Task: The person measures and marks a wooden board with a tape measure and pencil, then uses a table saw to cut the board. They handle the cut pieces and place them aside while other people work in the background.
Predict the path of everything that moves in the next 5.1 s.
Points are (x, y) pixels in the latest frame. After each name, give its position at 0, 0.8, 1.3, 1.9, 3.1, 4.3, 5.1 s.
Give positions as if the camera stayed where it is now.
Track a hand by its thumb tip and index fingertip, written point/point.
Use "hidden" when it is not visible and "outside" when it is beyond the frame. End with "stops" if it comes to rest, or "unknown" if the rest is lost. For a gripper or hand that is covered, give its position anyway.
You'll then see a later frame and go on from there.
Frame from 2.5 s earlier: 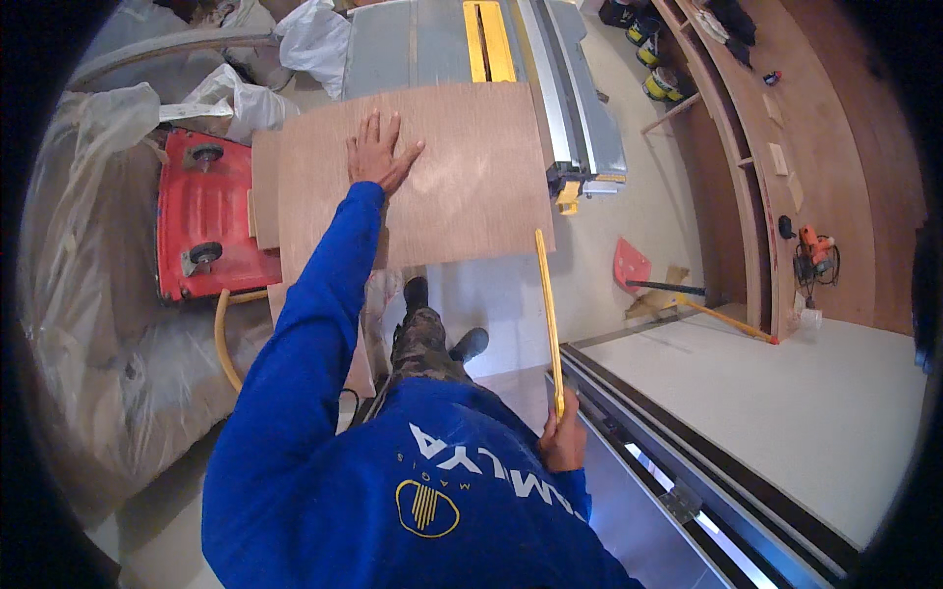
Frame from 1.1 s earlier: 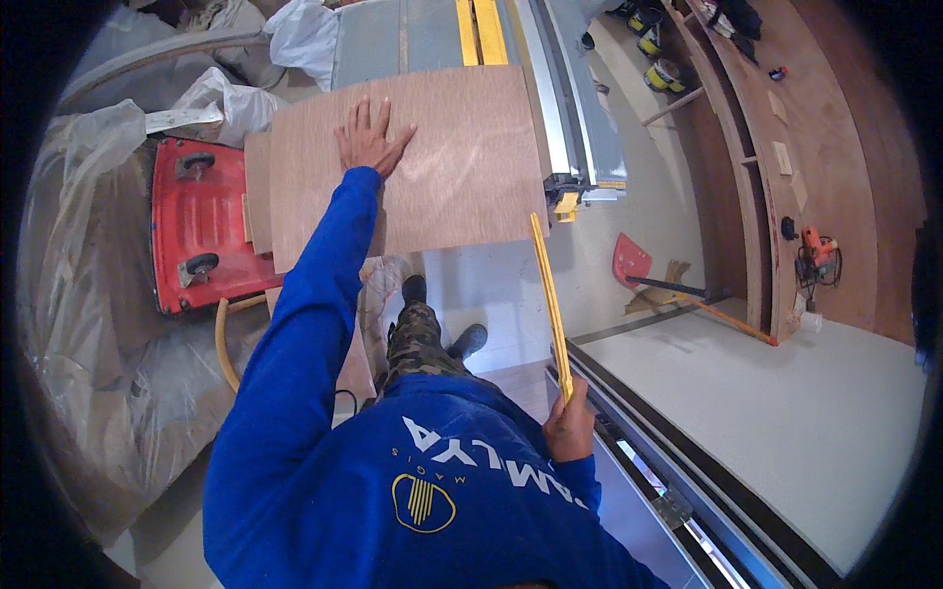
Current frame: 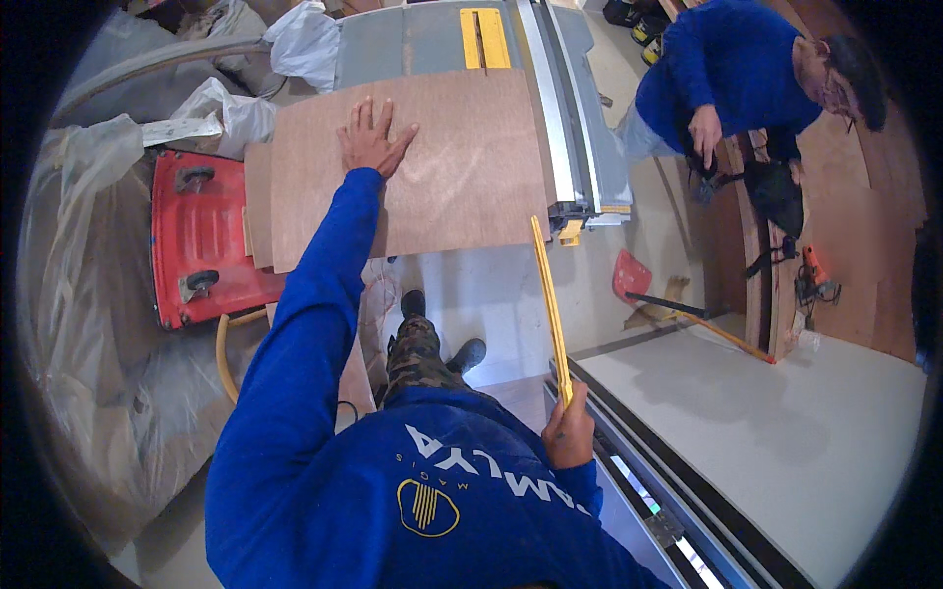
large plywood board: (405, 166) (407, 146) (406, 124) (403, 102) (402, 55) (394, 38) (383, 40)
yellow push stick: (551, 309) (550, 281) (548, 261) (546, 222) (537, 156) (530, 113) (533, 109)
right hand: (558, 401)/(568, 386) (561, 376)/(571, 357) (557, 357)/(567, 337) (558, 322)/(568, 303) (550, 242)/(563, 221) (547, 190)/(557, 172) (561, 179)/(572, 158)

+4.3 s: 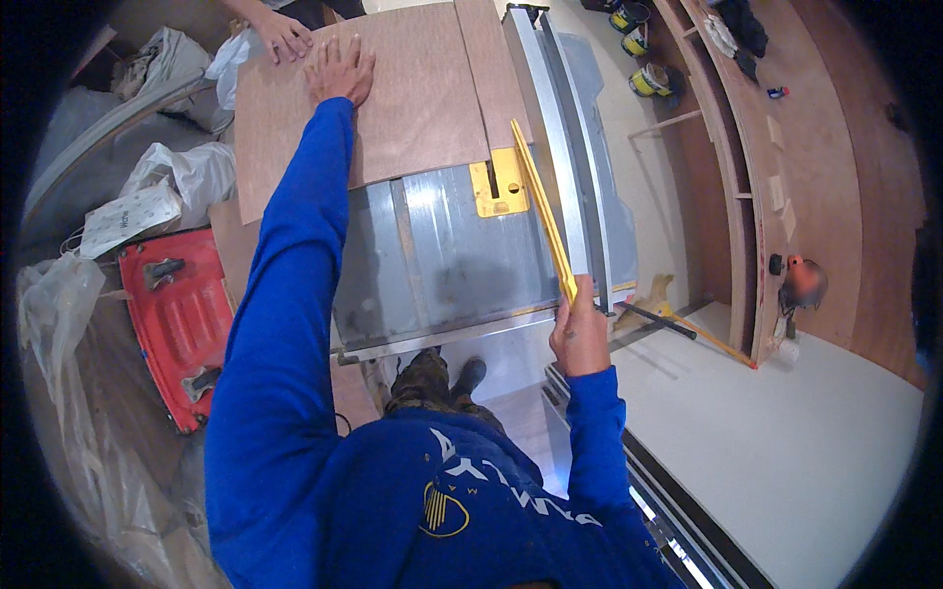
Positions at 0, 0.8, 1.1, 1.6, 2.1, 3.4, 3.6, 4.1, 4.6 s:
large plywood board: (368, 100) (354, 103) (342, 107) stops
yellow push stick: (545, 209) (545, 204) (554, 200) (578, 177) (589, 170) (554, 191) (556, 193) (550, 199) (547, 199)
left hand: (370, 55)/(354, 35) (326, 92)/(311, 73) (288, 335)/(285, 334) (427, 280)/(430, 285) (422, 255)/(415, 259) (364, 400)/(368, 408) (344, 381)/(350, 387) (308, 346)/(314, 354) (336, 371)/(341, 381)
right hand: (565, 304)/(576, 287) (577, 285)/(589, 261) (590, 259)/(593, 246) (623, 224)/(627, 217) (641, 214)/(649, 214) (576, 242)/(588, 232) (577, 247)/(588, 234) (569, 261)/(583, 249) (564, 266)/(578, 253)

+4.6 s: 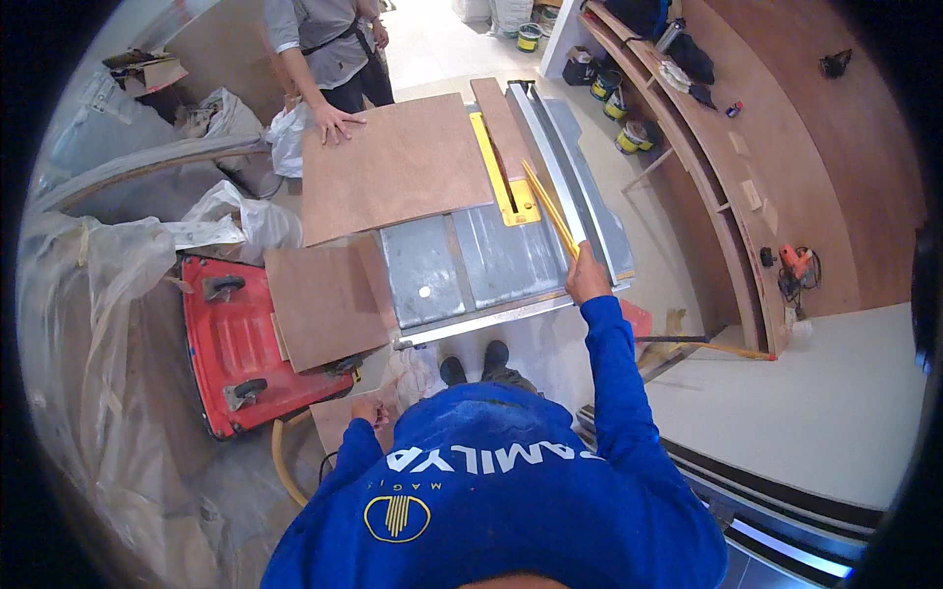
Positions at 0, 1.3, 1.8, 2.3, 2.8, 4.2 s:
large plywood board: (395, 165) (394, 167) (368, 268) (411, 409) (416, 445) (439, 409)
yellow push stick: (550, 209) (539, 120) (497, 218) (489, 237) (489, 237) hidden
plywood panel: (346, 424) (346, 424) (346, 424) (346, 424) (346, 424) (440, 413)
left hand: (378, 399)/(382, 409) (332, 230)/(336, 229) (325, 359)/(319, 353) (420, 480)/(410, 475) (474, 484)/(469, 484) (465, 455)/(480, 449)
right hand: (571, 261)/(581, 250) (557, 170)/(565, 164) (536, 291)/(537, 266) (477, 313)/(480, 317) (418, 378)/(426, 365) (402, 330)/(394, 328)

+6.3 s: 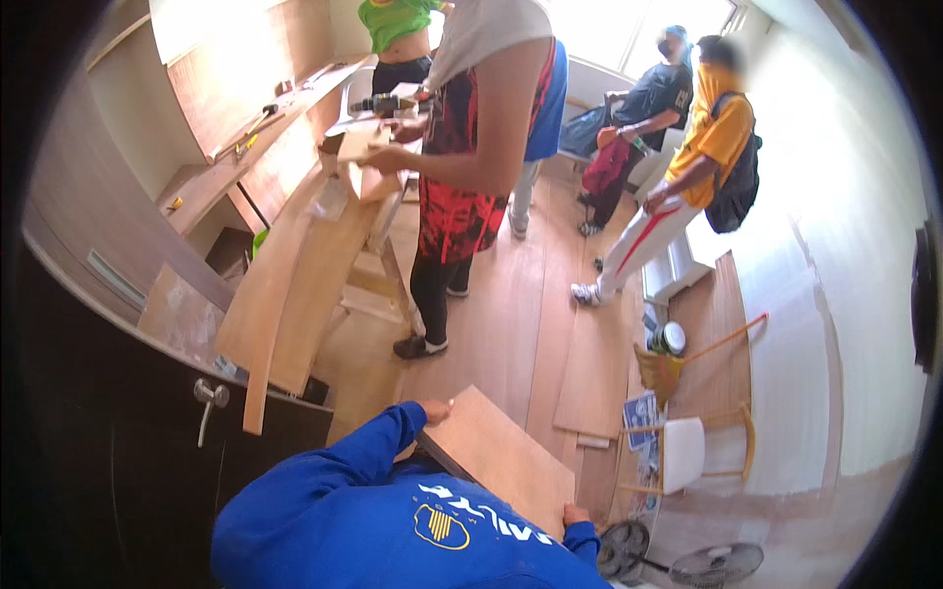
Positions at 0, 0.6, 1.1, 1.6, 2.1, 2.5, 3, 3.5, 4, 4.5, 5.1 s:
large plywood board: (501, 459) (517, 373) (426, 326) (311, 268) (215, 177) (207, 193) (208, 201) (205, 194) stops
plywood panel: (497, 465) (517, 374) hidden hidden hidden hidden hidden hidden hidden hidden hidden
left hand: (451, 403)/(437, 422) (454, 345)/(442, 358) (363, 370)/(349, 367) (329, 413)/(307, 403) (219, 239)/(213, 235) (221, 210)/(216, 214) (227, 198)/(233, 205) (255, 227)/(258, 235) (246, 251)/(250, 256) (313, 228)/(320, 230) (392, 364)/(389, 377)
right hand: (563, 505)/(567, 507) (587, 391)/(590, 399) (504, 292)/(499, 294) (352, 192)/(342, 188) (324, 101)/(316, 114) (438, 301)/(440, 311) (485, 283)/(488, 295) (503, 242)/(506, 253) (478, 343)/(487, 350) (471, 326)/(477, 334) (506, 333)/(502, 346)

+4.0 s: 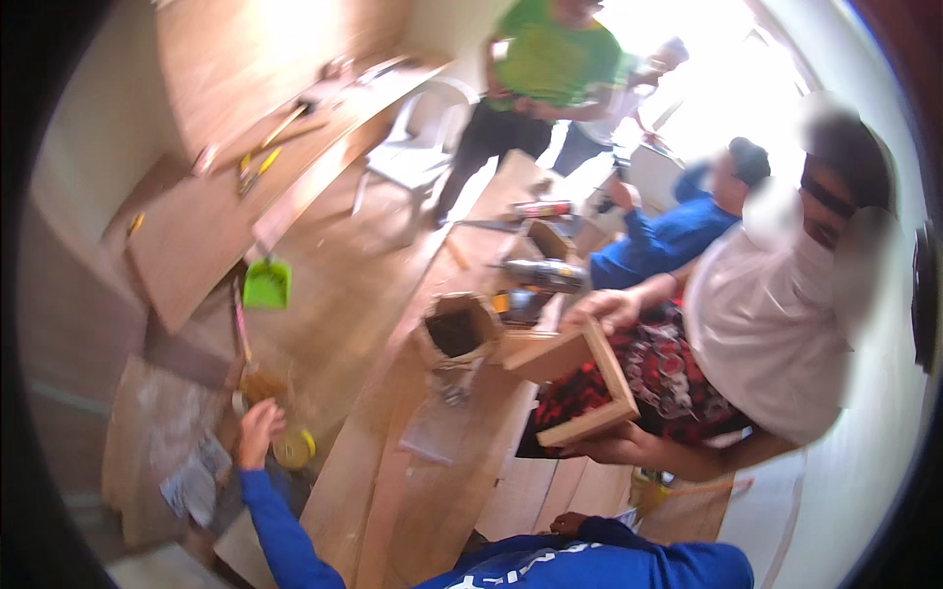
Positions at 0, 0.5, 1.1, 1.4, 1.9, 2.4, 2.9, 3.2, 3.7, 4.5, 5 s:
left hand: (272, 410)/(274, 404) (452, 513)/(444, 489) (462, 547)/(448, 547) (500, 521)/(489, 529) (761, 538)/(763, 530) outside outside outside (555, 510)/(555, 503) (596, 481)/(588, 479) (573, 478)/(563, 480)
right hand: (549, 533)/(550, 531) (535, 502)/(534, 502) (563, 507)/(552, 510) (587, 544)/(566, 546) (609, 531)/(600, 534) (577, 570)/(569, 573) (675, 570)/(667, 570) (653, 572)/(645, 572) (529, 583)/(520, 586) (606, 557)/(599, 560) (609, 535)/(606, 536)

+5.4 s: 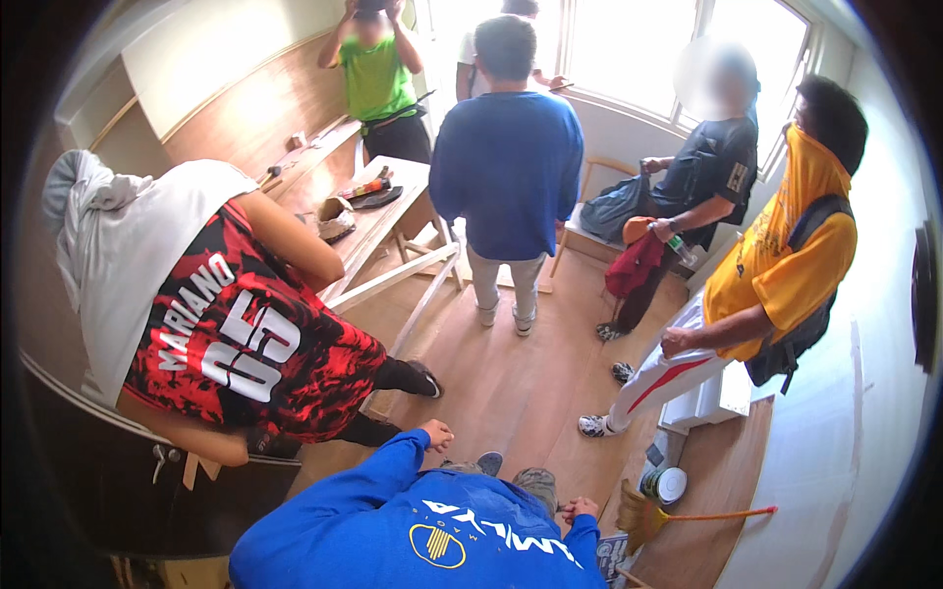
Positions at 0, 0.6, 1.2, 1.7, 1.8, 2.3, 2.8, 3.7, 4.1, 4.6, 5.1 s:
left hand: (453, 437)/(451, 439) (448, 518)/(444, 519) (478, 496)/(478, 505) (479, 537)/(481, 539) (473, 551)/(475, 553) (489, 534)/(490, 535) (486, 531)/(488, 536) (493, 532)/(494, 536) (493, 533)/(494, 538) (493, 541)/(494, 543) (487, 564)/(488, 567)
right hand: (577, 500)/(569, 502) (600, 466)/(597, 470) (592, 467)/(594, 472) (599, 465)/(599, 471) (597, 467)/(598, 470) (594, 466)/(597, 468) (600, 471)/(602, 471) (599, 463)/(600, 463) (600, 468)/(600, 468) (594, 471)/(594, 469) (571, 466)/(572, 469)

